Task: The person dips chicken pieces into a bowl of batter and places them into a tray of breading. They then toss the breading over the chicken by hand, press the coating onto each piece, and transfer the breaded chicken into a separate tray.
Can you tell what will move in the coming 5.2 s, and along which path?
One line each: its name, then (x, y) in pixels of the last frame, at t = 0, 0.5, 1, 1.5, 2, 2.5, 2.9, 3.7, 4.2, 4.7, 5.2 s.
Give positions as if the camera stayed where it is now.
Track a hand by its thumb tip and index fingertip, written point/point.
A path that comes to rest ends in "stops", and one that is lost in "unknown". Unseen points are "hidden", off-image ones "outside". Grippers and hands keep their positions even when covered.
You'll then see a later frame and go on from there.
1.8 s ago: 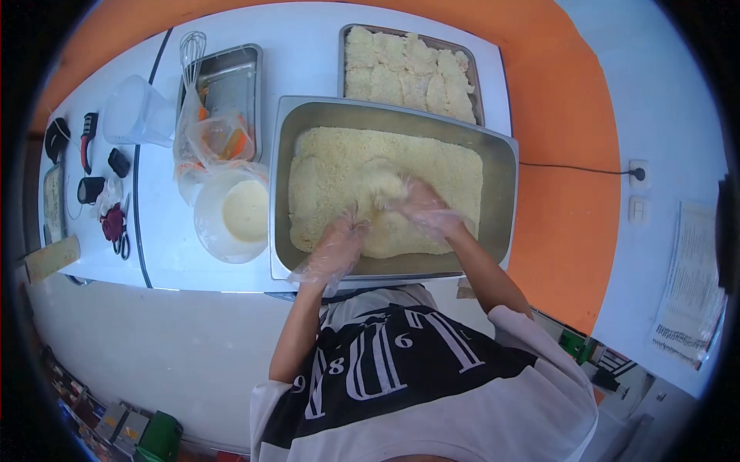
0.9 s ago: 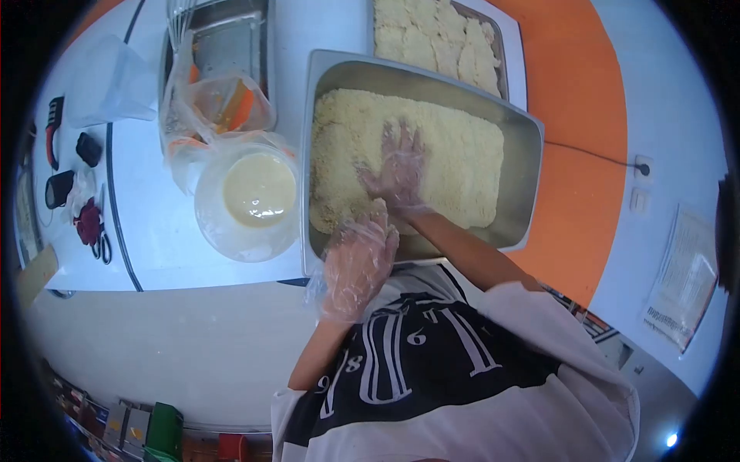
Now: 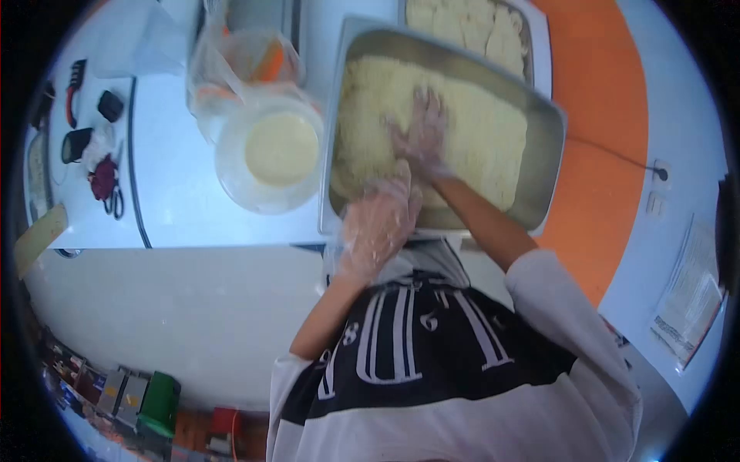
breaded chicken piece: hidden (419, 142) (445, 117) (445, 117) hidden hidden hidden hidden hidden hidden hidden
left hand: (416, 198)/(401, 176) (417, 189)/(399, 174) (400, 130)/(400, 125) (440, 147)/(427, 138) (440, 179)/(429, 174) (410, 194)/(402, 191) (417, 195)/(409, 175) (421, 188)/(406, 173) (433, 136)/(417, 124) (428, 106)/(423, 84) (405, 195)/(397, 184)
right hand: (384, 119)/(420, 84) (432, 160)/(425, 124) (471, 168)/(485, 137) (466, 167)/(456, 149) (450, 189)/(451, 170) (420, 121)/(404, 90) (392, 140)/(398, 97) (415, 113)/(408, 80) (481, 92)/(480, 77) (424, 100)/(428, 73) (392, 127)/(412, 88)

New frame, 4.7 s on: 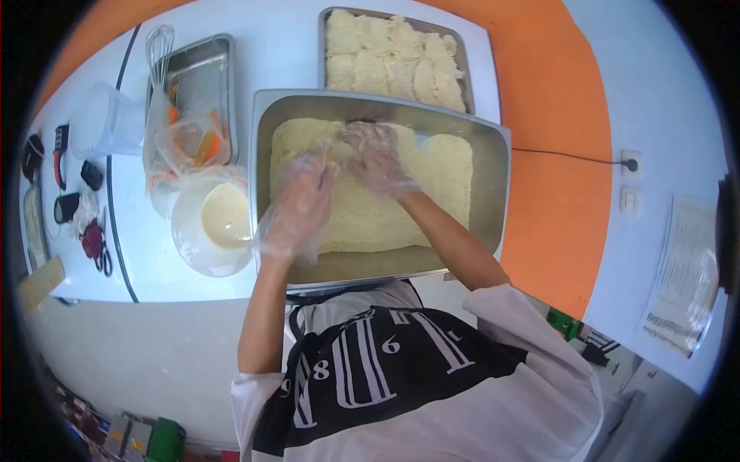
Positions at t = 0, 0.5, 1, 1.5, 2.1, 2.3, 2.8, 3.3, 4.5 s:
breaded chicken piece: hidden hidden hidden (381, 168) (474, 128) (478, 75) (423, 46) (432, 50) hidden
left hand: (332, 167)/(329, 145) (326, 252)/(317, 242) (330, 250)/(315, 242) (327, 248)/(313, 243) (328, 242)/(313, 238) (328, 241)/(315, 235) (328, 237)/(317, 233) (325, 224)/(293, 213) (281, 162)/(286, 169)
right hand: (345, 154)/(349, 125) (322, 184)/(336, 143) (358, 173)/(371, 152) (393, 188)/(384, 160) (511, 130)/(488, 108) (512, 73)/(494, 56) (441, 31)/(427, 26) (441, 33)/(431, 18) (457, 45)/(452, 21)

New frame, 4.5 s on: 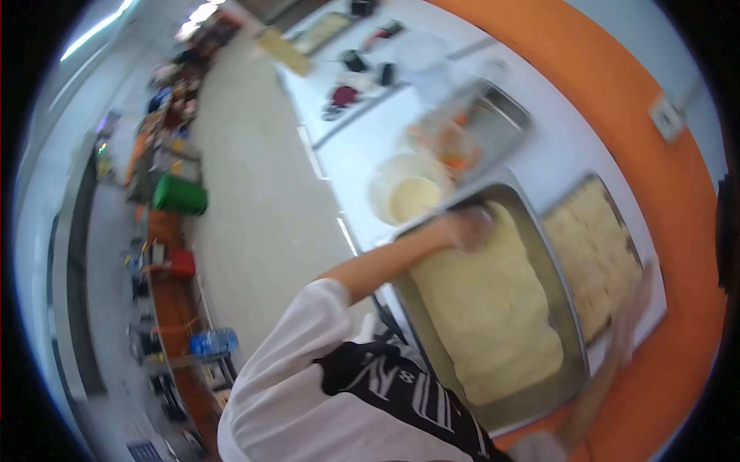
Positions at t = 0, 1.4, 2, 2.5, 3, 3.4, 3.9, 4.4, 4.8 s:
breaded chicken piece: hidden (480, 294) hidden hidden hidden hidden hidden (480, 288) (505, 281)
left hand: (474, 216)/(471, 222) (447, 275)/(447, 254) (467, 299)/(478, 282) (428, 277)/(444, 262) (431, 270)/(441, 258) (432, 273)/(442, 263) (439, 272)/(442, 261) (440, 269)/(443, 256) (453, 285)/(463, 267)
right hand: (630, 279)/(645, 261) (468, 315)/(496, 315) (483, 302)/(500, 300) (482, 263)/(515, 256) (460, 270)/(494, 259) (476, 247)/(513, 249) (458, 275)/(489, 258) (465, 298)/(487, 280) (465, 329)/(496, 330)

